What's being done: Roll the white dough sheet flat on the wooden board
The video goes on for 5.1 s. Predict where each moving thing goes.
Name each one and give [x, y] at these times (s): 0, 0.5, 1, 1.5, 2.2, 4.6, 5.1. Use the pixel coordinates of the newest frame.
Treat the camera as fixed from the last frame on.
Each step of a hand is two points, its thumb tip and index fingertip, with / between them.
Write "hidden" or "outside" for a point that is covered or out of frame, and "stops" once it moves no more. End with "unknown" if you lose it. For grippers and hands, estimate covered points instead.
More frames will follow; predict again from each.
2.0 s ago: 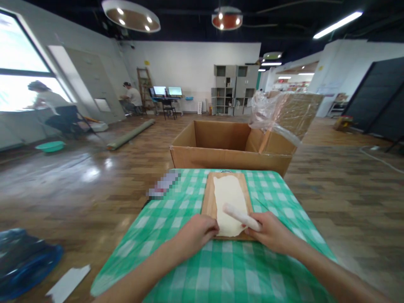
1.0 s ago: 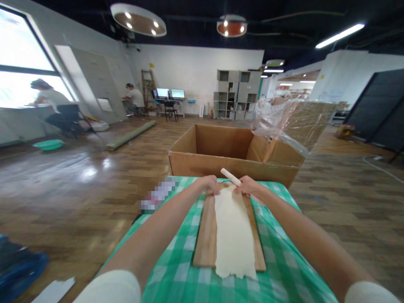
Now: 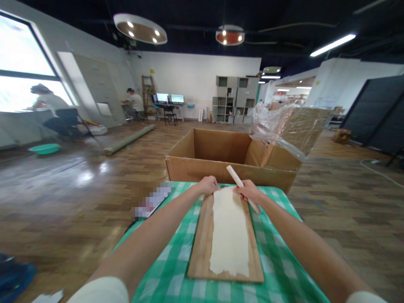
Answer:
pale wooden rolling pin: [244, 189] [240, 182] [237, 241] [235, 263] [242, 273] [231, 229] [236, 251]
left hand: [221, 190]/[217, 187] [214, 187]/[213, 181] [224, 232]/[221, 217] [229, 278]/[217, 241] outside/[223, 259] [226, 216]/[218, 197] [231, 260]/[223, 225]
right hand: [233, 190]/[238, 192] [235, 188]/[239, 189] [230, 246]/[232, 238] [244, 295]/[238, 250] outside/[246, 266] [238, 228]/[239, 210] [241, 269]/[244, 230]

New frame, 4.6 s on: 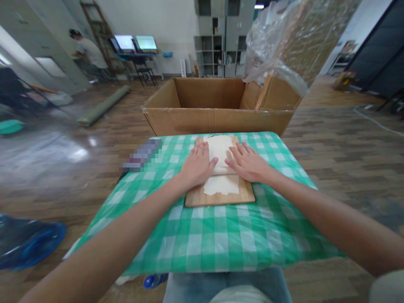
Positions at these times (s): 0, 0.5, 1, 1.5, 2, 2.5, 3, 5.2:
pale wooden rolling pin: [222, 171] [227, 185] [223, 170] [219, 164] [219, 163] [220, 153] [225, 171] [216, 149]
left hand: [216, 160]/[207, 145] [223, 192]/[213, 167] [218, 160]/[209, 147] unknown
right hand: [228, 168]/[230, 154] [232, 197]/[234, 169] [229, 168]/[229, 155] [221, 161]/[223, 148] [221, 159]/[227, 145] unknown

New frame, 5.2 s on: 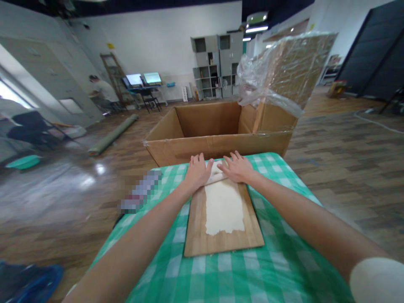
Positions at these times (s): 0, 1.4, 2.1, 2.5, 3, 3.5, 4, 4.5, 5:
pale wooden rolling pin: [218, 177] [229, 212] [227, 249] [232, 227] [231, 247] [231, 247] [228, 219] [229, 221] [229, 225]
left hand: [215, 166]/[210, 159] [208, 222]/[210, 223] [213, 250]/[215, 248] [180, 255]/[189, 230] [226, 260]/[216, 222] [227, 253]/[216, 217] [221, 202]/[207, 185] [221, 204]/[208, 186] [221, 213]/[210, 192]
right hand: [218, 166]/[226, 158] [235, 234]/[236, 220] [251, 242]/[239, 240] [250, 240]/[252, 229] [244, 265]/[230, 235] [242, 282]/[231, 229] [233, 213]/[228, 194] [232, 218]/[229, 196] [234, 227]/[232, 199]

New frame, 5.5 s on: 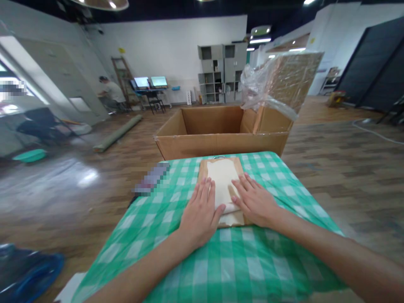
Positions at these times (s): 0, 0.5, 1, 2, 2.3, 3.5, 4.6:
pale wooden rolling pin: [228, 208] [224, 196] [224, 187] [226, 193] [225, 190] [227, 188] [224, 181]
left hand: [224, 207]/[216, 184] [221, 187]/[214, 173] [218, 175]/[213, 165] [221, 183]/[219, 174] [218, 179]/[217, 171] [223, 183]/[219, 171] [221, 177]/[218, 169]
right hand: [232, 199]/[231, 183] [227, 194]/[227, 179] [226, 176]/[228, 167] [230, 186]/[225, 179] [227, 182]/[227, 173] [229, 180]/[230, 171] [228, 175]/[227, 166]

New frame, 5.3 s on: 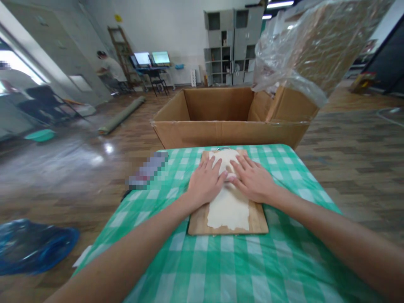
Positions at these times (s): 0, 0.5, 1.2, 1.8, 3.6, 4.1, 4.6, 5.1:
pale wooden rolling pin: [230, 178] [223, 164] [225, 159] [226, 162] [223, 153] [226, 183] [207, 183] [241, 175]
left hand: [226, 170]/[222, 159] [220, 149]/[214, 142] [221, 151]/[215, 145] [222, 161]/[215, 151] [219, 143]/[215, 145] [219, 172]/[214, 158] [203, 173]/[205, 162] [247, 157]/[249, 149]
right hand: [229, 175]/[231, 161] [228, 150]/[231, 145] [226, 154]/[228, 151] [227, 164]/[231, 151] unknown

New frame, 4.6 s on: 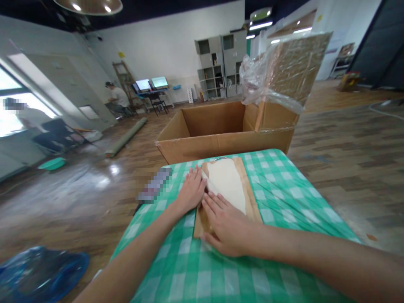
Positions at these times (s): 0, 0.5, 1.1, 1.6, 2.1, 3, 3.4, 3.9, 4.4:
pale wooden rolling pin: [208, 192] [238, 182] [237, 186] [245, 194] [232, 202] [208, 187] [204, 193] [215, 200] [205, 199]
left hand: [204, 183]/[206, 174] [241, 165]/[243, 157] [243, 164]/[241, 161] [255, 166]/[254, 167] [233, 180]/[235, 172] [209, 168]/[208, 160] unknown
right hand: [203, 237]/[204, 202] [227, 205]/[230, 184] [234, 210]/[235, 186] [239, 207]/[246, 185] [229, 231]/[231, 201] [200, 211]/[207, 187] [195, 229]/[202, 200] [220, 226]/[218, 201] [200, 236]/[201, 210]

